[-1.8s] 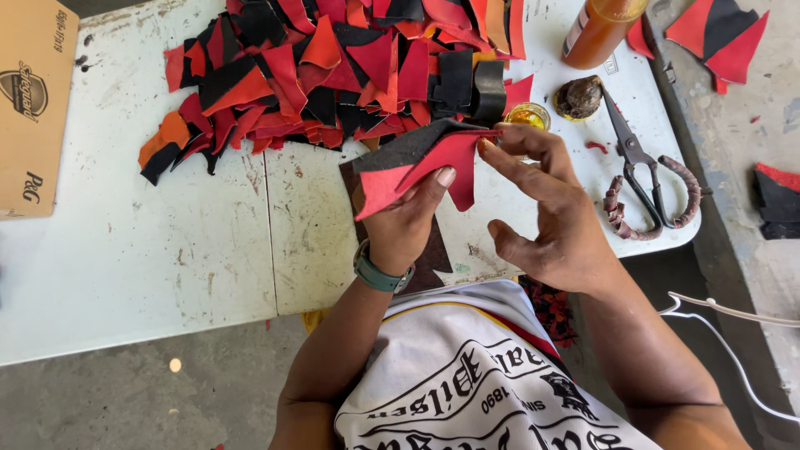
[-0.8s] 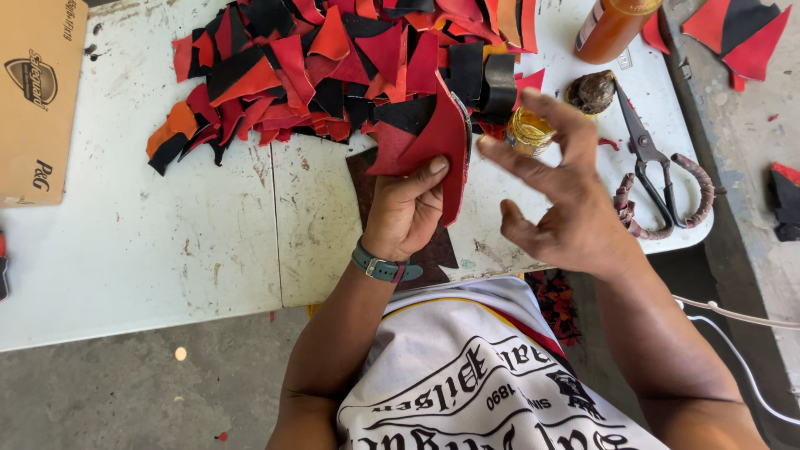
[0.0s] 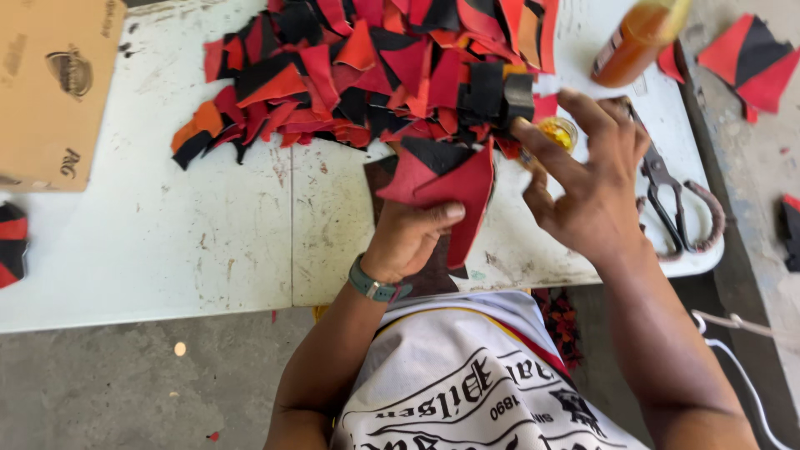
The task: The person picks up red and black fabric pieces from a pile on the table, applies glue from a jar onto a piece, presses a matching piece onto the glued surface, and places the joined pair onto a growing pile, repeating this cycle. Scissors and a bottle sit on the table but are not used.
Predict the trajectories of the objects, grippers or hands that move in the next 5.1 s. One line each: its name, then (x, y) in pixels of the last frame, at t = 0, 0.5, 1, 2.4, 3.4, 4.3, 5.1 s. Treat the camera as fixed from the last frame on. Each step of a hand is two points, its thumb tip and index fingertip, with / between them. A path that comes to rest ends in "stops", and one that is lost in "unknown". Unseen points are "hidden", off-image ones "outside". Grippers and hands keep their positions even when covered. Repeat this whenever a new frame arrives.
dark red and black fabric pieces: (444, 185) (265, 209) (136, 164) hidden (188, 145) stops
crimson, orange and black fabric pieces: (792, 222) hidden hidden outside (473, 200) (465, 167) (474, 171)
left hand: (451, 207)/(450, 170) (292, 222)/(287, 209) (159, 160)/(152, 158) (354, 210)/(331, 195) (446, 210)/(452, 195) (448, 184)/(451, 168) (450, 190)/(455, 176)
right hand: (542, 179)/(521, 133) (489, 235)/(493, 187) (479, 244)/(479, 197) outside (564, 196)/(562, 132) (575, 228)/(572, 168) (528, 216)/(508, 174)

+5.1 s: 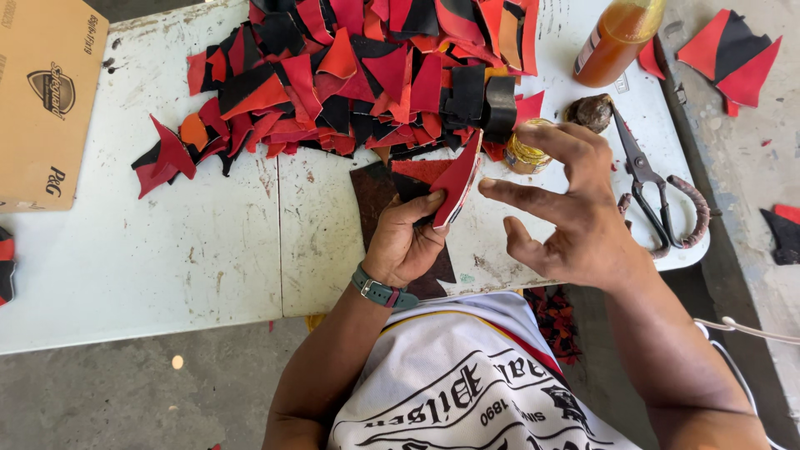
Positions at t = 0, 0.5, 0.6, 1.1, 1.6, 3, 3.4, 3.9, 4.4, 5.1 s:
crimson, orange and black fabric pieces: (444, 179) (437, 178) (427, 180) (437, 170) (465, 166) (432, 165) (465, 159) (458, 156) (434, 155) (460, 159)
left hand: (432, 196)/(436, 182) (427, 194)/(430, 183) (419, 194)/(421, 182) (433, 187)/(435, 173) (456, 181)/(463, 171) (426, 184)/(429, 173) (458, 180)/(463, 164) (451, 176)/(454, 160) (433, 175)/(431, 155) (453, 178)/(457, 161)
right hand: (508, 219)/(484, 178) (539, 198)/(520, 154) (552, 189)/(531, 143) (575, 172)/(546, 139) (538, 194)/(515, 145) (553, 185)/(530, 150) (537, 239)/(514, 179) (509, 239)/(484, 197) (541, 188)/(530, 145) (535, 221)/(509, 178)

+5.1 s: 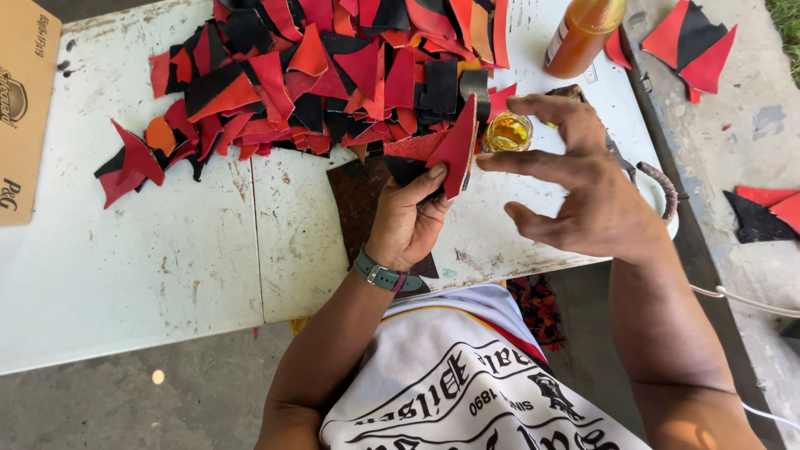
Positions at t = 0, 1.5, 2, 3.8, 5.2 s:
crimson, orange and black fabric pieces: (440, 150) (423, 143) (436, 160) (119, 166) hidden
left hand: (434, 170)/(437, 152) (423, 165)/(422, 149) (423, 177)/(429, 163) (113, 172)/(86, 168) outside
right hand: (516, 208)/(489, 166) (476, 248)/(453, 207) (488, 179)/(468, 141) (625, 171)/(642, 152) outside

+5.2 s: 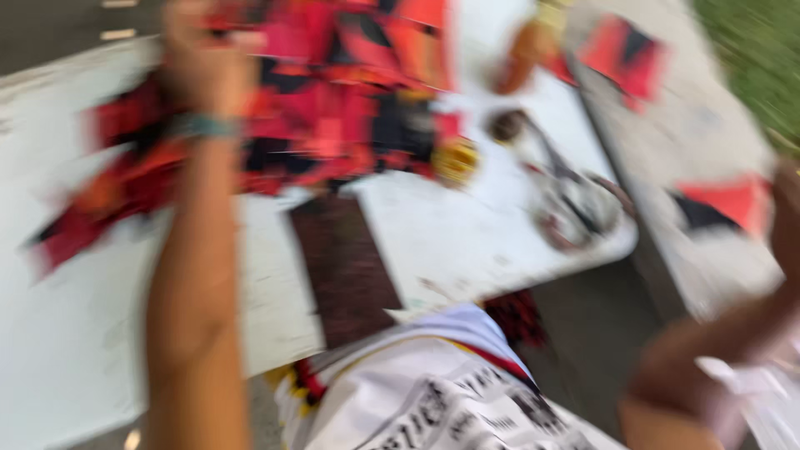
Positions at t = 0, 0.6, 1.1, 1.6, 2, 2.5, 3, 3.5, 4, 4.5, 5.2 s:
orange-red and black fabric pieces: (722, 205) (748, 206) (436, 202) (418, 200) (392, 216) (393, 206) (397, 235) (383, 204) (379, 203) (363, 198) (370, 197)
left hand: (250, 29)/(210, 18) (333, 230)/(304, 207) (418, 211)/(422, 183) (384, 223)/(382, 198) (385, 224)/(385, 198) (388, 223)/(379, 194) (401, 256)/(382, 210) (377, 237)/(361, 206) (372, 233)/(355, 203) (376, 233)/(363, 205) (360, 218)/(361, 200)
right hand: (756, 186)/outside (730, 219)/outside (435, 278)/(501, 160) (442, 238)/(494, 163) (412, 277)/(453, 205) (415, 263)/(457, 202) (463, 188)/(506, 124) (414, 257)/(478, 177) (416, 253)/(465, 167) (398, 242)/(437, 156) (487, 206)/(464, 176)

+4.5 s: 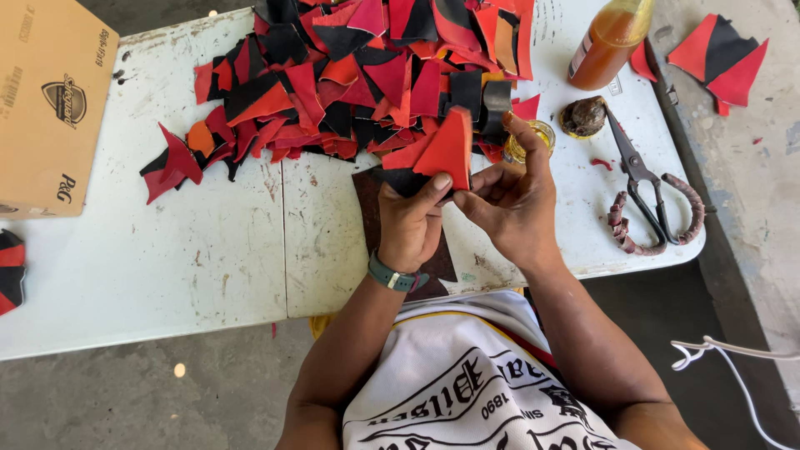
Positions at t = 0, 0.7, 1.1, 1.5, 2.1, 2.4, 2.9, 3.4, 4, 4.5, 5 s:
orange-red and black fabric pieces: (431, 153) (434, 158) (434, 144) (451, 140) (461, 154) (461, 163) (460, 166) (460, 166) (456, 165) (453, 155) (450, 152)
left hand: (441, 184)/(432, 156) (424, 174)/(427, 157) (436, 166)/(428, 147) (458, 164)/(445, 141) (449, 174)/(446, 151) (447, 182)/(445, 154) (444, 183)/(449, 165) (443, 182)/(448, 166) (439, 180)/(445, 167) (440, 176)/(448, 165) (440, 173)/(442, 157)
right hand: (460, 197)/(510, 117) (547, 184)/(527, 155) (559, 187)/(595, 95) (482, 200)/(557, 118) (521, 218)/(543, 145) (514, 196)/(525, 128) (499, 190)/(505, 125) (509, 190)/(514, 127) (500, 197)/(506, 141) (479, 231)/(473, 174) (474, 250)/(469, 199)

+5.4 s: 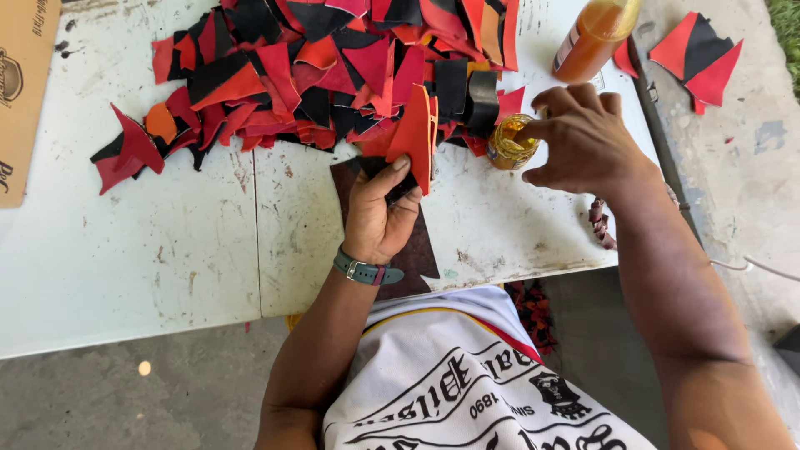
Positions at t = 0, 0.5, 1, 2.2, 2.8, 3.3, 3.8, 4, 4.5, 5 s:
orange-red and black fabric pieces: (405, 140) (433, 133) (446, 135) (454, 166) (328, 174) (151, 158) (208, 120) (211, 109) outside outside
jar lid with brown lump: (578, 111) (578, 111) (578, 111) (578, 111) (578, 111) (559, 114) (568, 92) (577, 78) (569, 80) (550, 130)
left hand: (400, 165)/(397, 146) (426, 157)/(423, 138) (436, 158)/(433, 136) (435, 180)/(440, 160) (319, 188)/(311, 175) (161, 176)/(128, 172) (210, 131)/(187, 127) (213, 119)/(176, 107) outside (411, 157)/(392, 120)
right hand: (531, 182)/(522, 138) (536, 197)/(521, 149) (510, 199)/(484, 162) (516, 180)/(506, 132) (623, 126)/(652, 53) (571, 129)/(559, 76) (566, 113)/(580, 70) (576, 99)/(597, 58) (564, 124)/(572, 67) (516, 162)/(530, 105)

